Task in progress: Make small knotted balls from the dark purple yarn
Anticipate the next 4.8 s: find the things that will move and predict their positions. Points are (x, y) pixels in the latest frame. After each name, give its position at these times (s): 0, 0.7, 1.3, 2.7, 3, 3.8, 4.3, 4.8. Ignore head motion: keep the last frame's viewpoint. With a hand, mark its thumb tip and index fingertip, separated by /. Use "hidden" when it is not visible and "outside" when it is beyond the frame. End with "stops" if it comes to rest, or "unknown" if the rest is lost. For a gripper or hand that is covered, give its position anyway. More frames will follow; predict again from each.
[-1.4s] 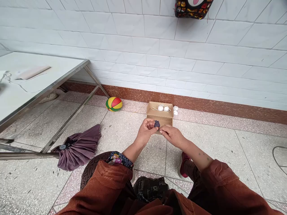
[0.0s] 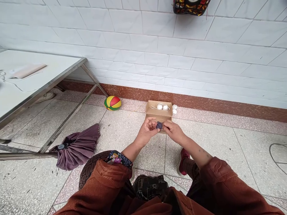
small dark purple crocheted yarn piece: (159, 125) (158, 125) (162, 130) (158, 128) (160, 125) (164, 131) (165, 131) (157, 125)
left hand: (161, 130)/(156, 119) (160, 129)/(155, 118) (162, 134)/(160, 122) (160, 133)/(158, 121) (161, 130)/(159, 119) (164, 136)/(165, 123) (164, 135)/(163, 119) (160, 128)/(160, 123)

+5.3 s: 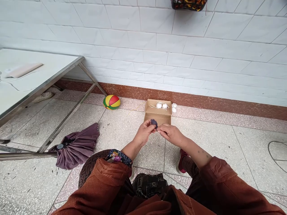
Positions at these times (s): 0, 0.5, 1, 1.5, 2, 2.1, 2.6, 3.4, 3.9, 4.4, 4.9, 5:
small dark purple crocheted yarn piece: (154, 124) (159, 126) (161, 129) (161, 130) (161, 129) (160, 129) (158, 128) (160, 130) (155, 124) (158, 128) (156, 126) (159, 129)
left hand: (157, 126)/(156, 123) (162, 129)/(163, 127) (162, 132)/(164, 129) (163, 132)/(165, 127) (163, 133)/(163, 125) (162, 132)/(163, 125) (160, 130)/(159, 124) (162, 135)/(159, 123) (155, 128)/(151, 120) (159, 132)/(156, 121) (157, 129)/(154, 119) (159, 132)/(157, 121)
right hand: (159, 131)/(157, 133) (160, 128)/(159, 129) (161, 125)/(161, 126) (162, 124)/(162, 126) (162, 123)/(162, 124) (163, 123)/(162, 124) (160, 126)/(159, 127) (161, 123)/(159, 125) (156, 128)/(157, 132) (160, 122)/(159, 125) (160, 126)/(158, 128) (161, 122)/(160, 125)

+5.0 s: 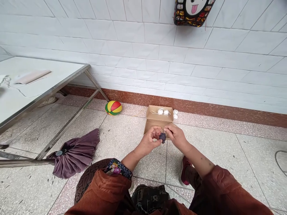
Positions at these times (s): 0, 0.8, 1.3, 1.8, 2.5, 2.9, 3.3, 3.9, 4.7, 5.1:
small dark purple crocheted yarn piece: (162, 137) (162, 136) (160, 134) (157, 130) (164, 141) (158, 133) (164, 152) (176, 162) (170, 164) (152, 159)
thin metal crochet hook: hidden hidden hidden (158, 138) hidden hidden hidden hidden hidden (156, 171)
left hand: (163, 140)/(161, 129) (163, 140)/(160, 127) (162, 138)/(158, 125) (159, 134)/(158, 127) (165, 144)/(165, 129) (160, 137)/(159, 130) (166, 159)/(164, 140) (178, 166)/(174, 146) (171, 177)/(172, 157) (156, 165)/(152, 157)
right hand: (165, 130)/(163, 133) (164, 132)/(163, 136) (163, 137)/(161, 138) (160, 141)/(160, 143) (164, 132)/(165, 137) (162, 140)/(161, 141) (166, 144)/(164, 147) (177, 153)/(175, 154) (173, 159)/(170, 161) (158, 175)/(156, 174)

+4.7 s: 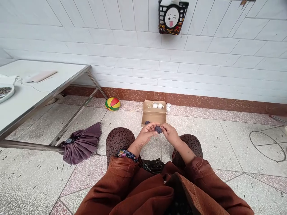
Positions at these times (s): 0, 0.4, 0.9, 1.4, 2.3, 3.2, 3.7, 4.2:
small dark purple crocheted yarn piece: (158, 129) (146, 129) (146, 130) (147, 130) (147, 129) (152, 127) (149, 122) (152, 130)
left hand: (158, 133)/(159, 124) (149, 132)/(146, 128) (146, 132)/(146, 128) (150, 133)/(147, 129) (150, 132)/(146, 128) (153, 130)/(150, 123) (149, 125)/(146, 121) (152, 133)/(151, 125)
right hand: (161, 127)/(159, 130) (150, 137)/(149, 138) (149, 130)/(148, 132) (152, 135)/(151, 137) (151, 130)/(150, 131) (152, 122)/(152, 124) (150, 126)/(150, 129) (152, 123)/(152, 125)

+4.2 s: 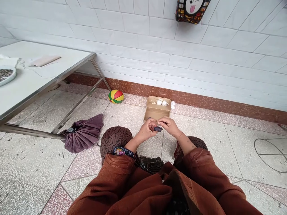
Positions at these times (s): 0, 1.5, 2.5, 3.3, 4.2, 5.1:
small dark purple crocheted yarn piece: (158, 129) (153, 127) (155, 124) (154, 125) (155, 127) (150, 124)
left hand: (157, 133)/(157, 123) (155, 131)/(153, 121) (155, 128)/(153, 119) (155, 128)/(156, 121) (157, 130)/(157, 124) (152, 124)/(151, 123)
right hand: (158, 122)/(157, 124) (155, 128)/(155, 129) (156, 126)/(156, 128) (156, 126)/(155, 125) (156, 129)/(156, 128) (157, 129)/(156, 131)

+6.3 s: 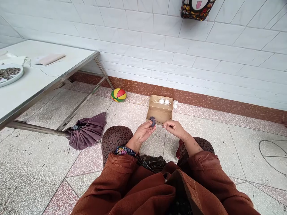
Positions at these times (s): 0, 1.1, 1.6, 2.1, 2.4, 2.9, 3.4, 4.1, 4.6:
small dark purple crocheted yarn piece: (153, 122) (161, 127) (153, 121) (159, 111) (156, 98) (166, 109) (159, 101) (158, 102) (162, 100)
thin metal crochet hook: (160, 125) hidden (157, 127) (156, 114) (156, 106) (166, 103) (160, 107) hidden hidden
left hand: (153, 122)/(153, 121) (161, 129)/(162, 121) (155, 123)/(152, 119) (160, 115)/(156, 103) (158, 99)/(153, 92) (167, 112)/(166, 100) (161, 103)/(156, 96) (159, 103)/(155, 96) (162, 104)/(162, 93)
right hand: (164, 126)/(163, 129) (161, 122)/(161, 126) (158, 131)/(158, 133) (159, 106)/(159, 108) (157, 109)/(157, 112) (167, 100)/(166, 103) (161, 110)/(160, 112) (159, 108)/(159, 110) (163, 93)/(162, 96)

